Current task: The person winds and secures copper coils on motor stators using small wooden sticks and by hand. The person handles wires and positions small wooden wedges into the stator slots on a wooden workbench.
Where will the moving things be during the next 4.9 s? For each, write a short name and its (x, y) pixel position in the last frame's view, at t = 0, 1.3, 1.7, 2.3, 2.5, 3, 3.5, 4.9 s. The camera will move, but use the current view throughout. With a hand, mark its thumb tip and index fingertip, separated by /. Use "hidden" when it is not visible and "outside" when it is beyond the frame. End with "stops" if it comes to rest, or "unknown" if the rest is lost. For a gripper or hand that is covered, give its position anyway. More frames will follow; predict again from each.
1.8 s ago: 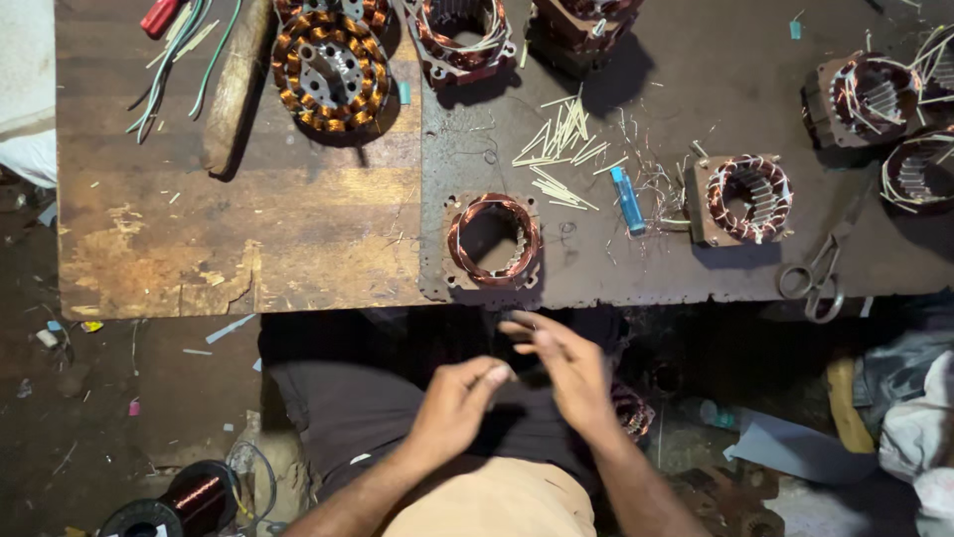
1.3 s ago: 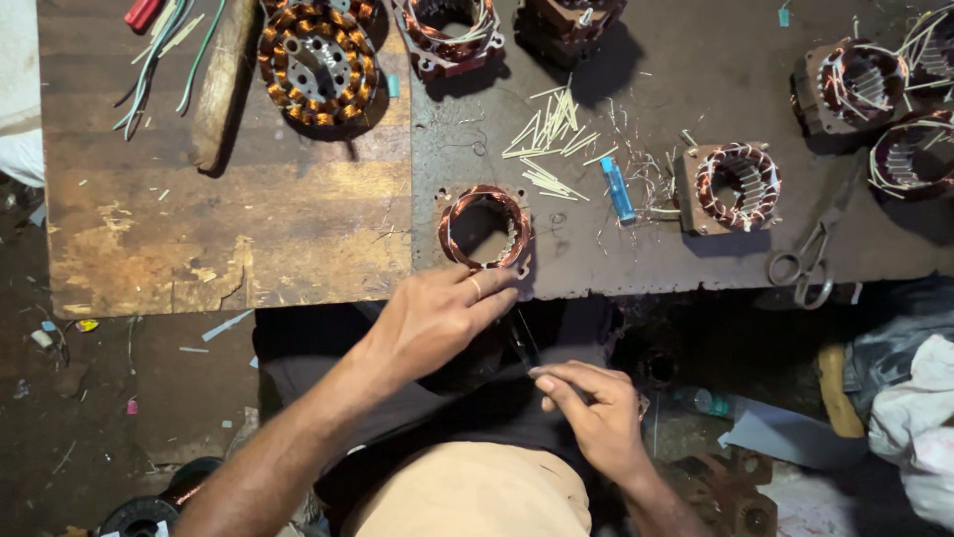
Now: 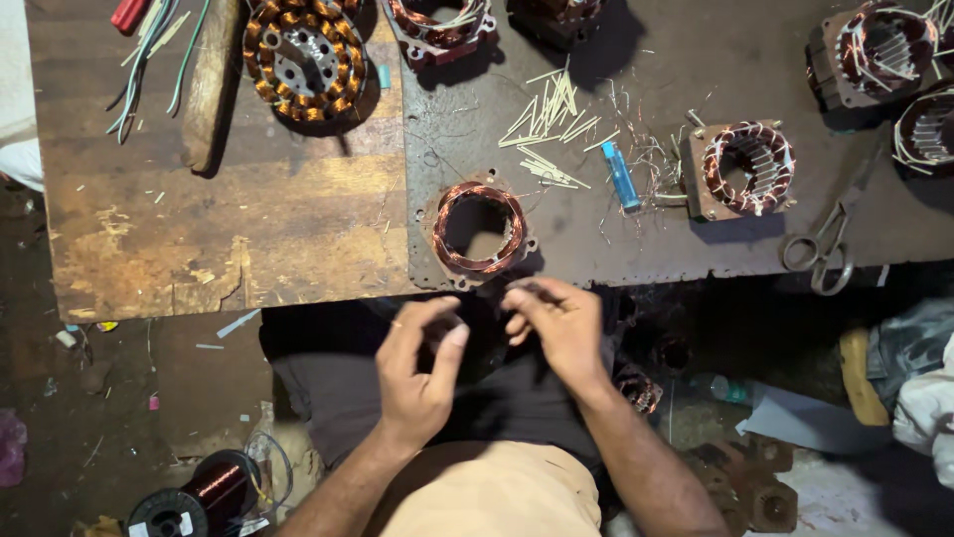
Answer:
left hand: (456, 329)/(448, 304) (510, 306)/(527, 283) (383, 337)/(383, 313) (408, 279)/(379, 235) (456, 328)/(450, 305) (504, 317)/(523, 330) (485, 317)/(506, 285) (386, 279)/(357, 235)
right hand: (522, 296)/(515, 285) (585, 350)/(581, 345) (571, 277)/(571, 249) (548, 314)/(552, 281) (515, 292)/(514, 283) (559, 343)/(552, 331) (576, 344)/(569, 343) (553, 313)/(558, 288)

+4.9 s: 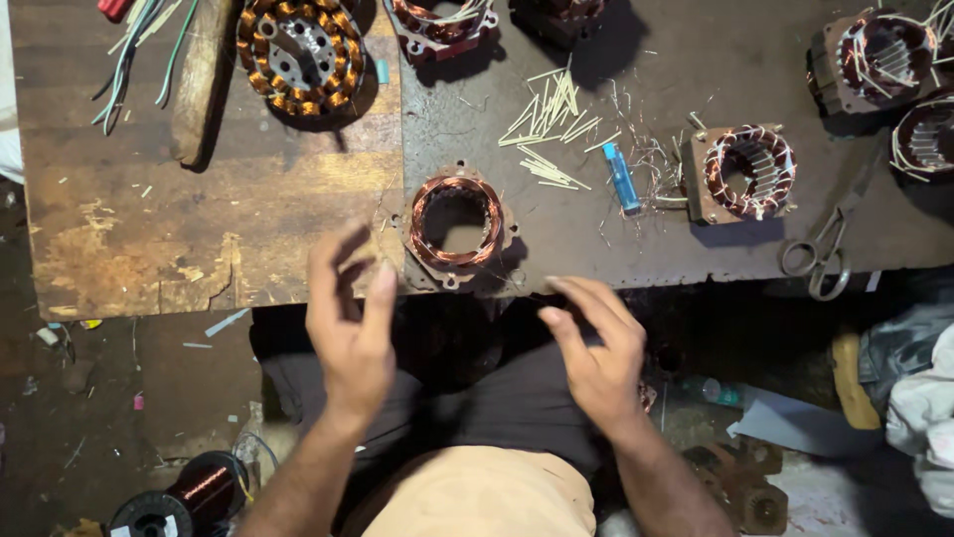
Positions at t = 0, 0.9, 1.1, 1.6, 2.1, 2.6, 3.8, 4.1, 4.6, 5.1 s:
left hand: (384, 275)/(356, 229) (539, 346)/(545, 372) (512, 336)/(513, 315) (519, 337)/(526, 324) (454, 223)/(464, 215) (491, 313)/(510, 284) (535, 332)/(539, 313) (537, 322)/(534, 310) (539, 319)/(545, 309) (570, 327)/(581, 312)
right hand: (553, 314)/(559, 289) (526, 324)/(517, 314) (576, 324)/(572, 322) (583, 330)/(582, 325) (581, 337)/(580, 335) (512, 257)/(514, 231) (579, 355)/(587, 344) (660, 228)/(655, 225) (584, 186)/(594, 179) (667, 265)/(673, 253)

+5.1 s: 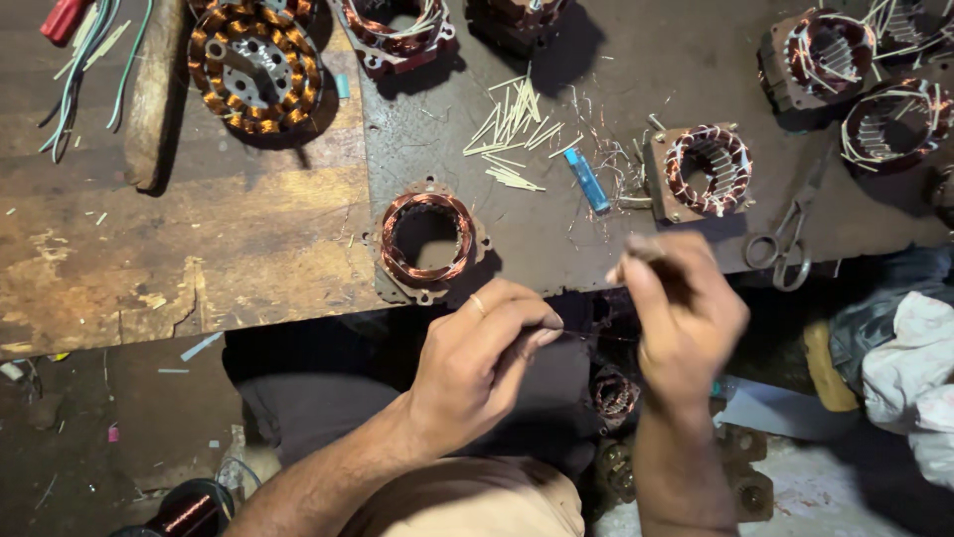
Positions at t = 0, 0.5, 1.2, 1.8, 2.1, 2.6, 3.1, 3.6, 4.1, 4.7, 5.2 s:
thin cream sleeve stick: (622, 265) (677, 367) (666, 360) (624, 356) (607, 352) (578, 325) (522, 314) (483, 306) (472, 302) (463, 292) (461, 294)
left hand: (540, 331)/(548, 315) (540, 332)/(552, 318) (546, 333)/(555, 319) (549, 333)/(557, 317) (558, 337)/(562, 315) (517, 315)/(516, 290) (531, 337)/(534, 304) (514, 387)/(528, 367) (481, 329)/(494, 309) (471, 331)/(482, 316) (472, 327)/(480, 312)
right hand: (630, 262)/(635, 250) (643, 354)/(666, 354) (632, 351)/(658, 347) (599, 352)/(621, 340) (588, 347)/(607, 337) (566, 322)/(578, 312) (511, 320)/(514, 306) (513, 315)/(503, 323) (520, 358)/(512, 352) (506, 289)/(510, 288) (503, 360)/(505, 344)

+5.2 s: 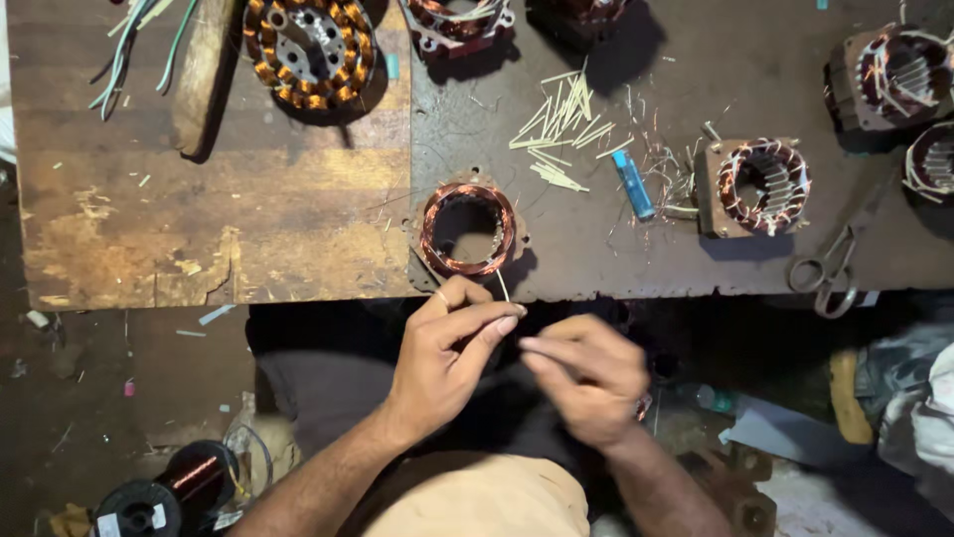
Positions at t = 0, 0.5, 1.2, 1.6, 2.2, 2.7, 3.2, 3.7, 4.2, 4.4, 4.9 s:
thin cream sleeve stick: (504, 288) (425, 285) stops
thin cream sleeve stick: hidden hidden hidden hidden hidden hidden (644, 281) (652, 410) (591, 367) (557, 348) (488, 303)
left hand: (507, 322)/(516, 307) (458, 324)/(451, 300) (450, 313)/(402, 284) (498, 318)/(502, 306) (481, 361)/(480, 343) (512, 327)/(507, 313) (551, 345)/(547, 329) (559, 358)/(558, 342) (541, 353)/(533, 316) (518, 340)/(515, 316) (538, 422)/(550, 405)
right hand: (532, 357)/(536, 342) (543, 255)/(537, 224) (501, 351)/(493, 338) (716, 335)/(723, 338) (563, 165)/(569, 157) (568, 168)/(572, 159) (644, 289)/(647, 273) (625, 395)/(658, 390) (582, 362)/(597, 353) (554, 347)/(564, 335) (490, 301)/(497, 284)

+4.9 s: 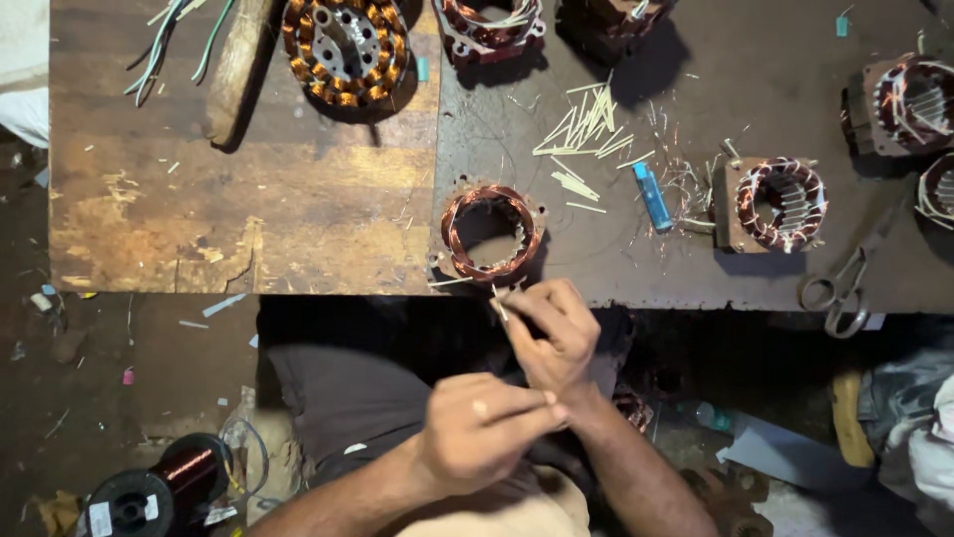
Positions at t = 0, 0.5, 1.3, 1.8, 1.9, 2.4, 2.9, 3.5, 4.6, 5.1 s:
copper-wound motor stator: (489, 234) (489, 234) (479, 231) (470, 223) (476, 223) (477, 223) (474, 222) (477, 223) (480, 207) (486, 193)
thin cream sleeve stick: (499, 303) (471, 295) hidden hidden hidden hidden hidden hidden hidden hidden
left hand: (550, 421)/(563, 404) (432, 310)/(403, 270) (506, 314)/(511, 302) (511, 283)/(520, 258) (514, 280)/(527, 249) (515, 282)/(526, 266) (523, 279)/(540, 233) (506, 272)/(523, 251) (513, 267)/(528, 244) (521, 257)/(535, 233)
right hand: (500, 302)/(509, 284) (539, 288)/(545, 263) (630, 234)/(612, 231) (571, 282)/(578, 266) (559, 318)/(566, 306) (718, 367)/(734, 365) (552, 300)/(557, 293) (673, 261)/(687, 257) (553, 261)/(563, 257) (558, 246)/(570, 239)

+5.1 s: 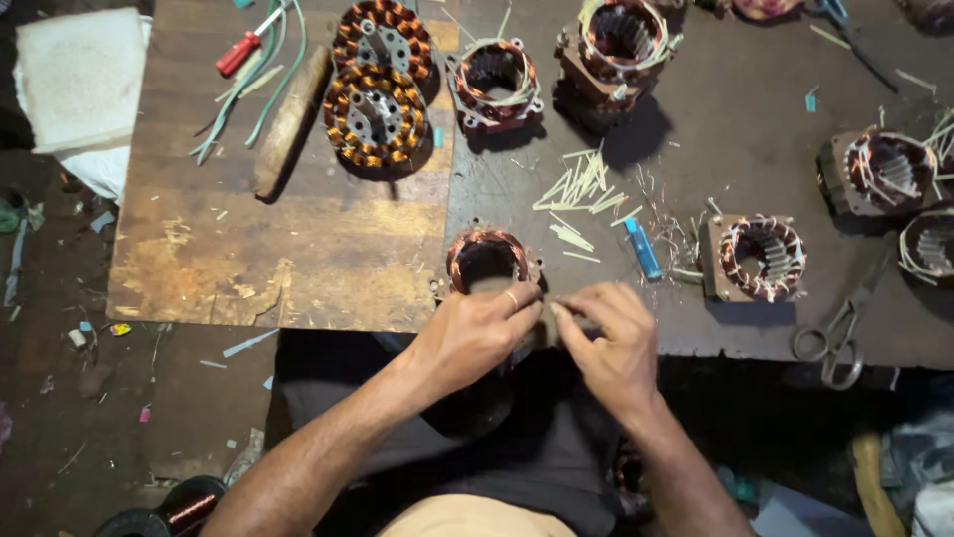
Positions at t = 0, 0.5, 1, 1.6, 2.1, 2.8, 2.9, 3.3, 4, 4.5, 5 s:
left hand: (520, 328)/(532, 307) (525, 325)/(539, 306) (527, 323)/(540, 306) (532, 328)/(543, 310) (531, 322)/(542, 304) (525, 322)/(543, 299) (520, 324)/(537, 298) (528, 322)/(539, 298) (527, 334)/(539, 320) (529, 340)/(545, 320) (560, 418)/(570, 401)
right hand: (553, 319)/(564, 313) (561, 319)/(570, 311) (561, 315)/(569, 308) (554, 336)/(564, 325) (556, 331)/(564, 323) (581, 326)/(589, 319) (605, 331)/(612, 324) (563, 330)/(566, 314) (549, 348)/(559, 342) (552, 349)/(562, 345) (644, 253)/(648, 236)

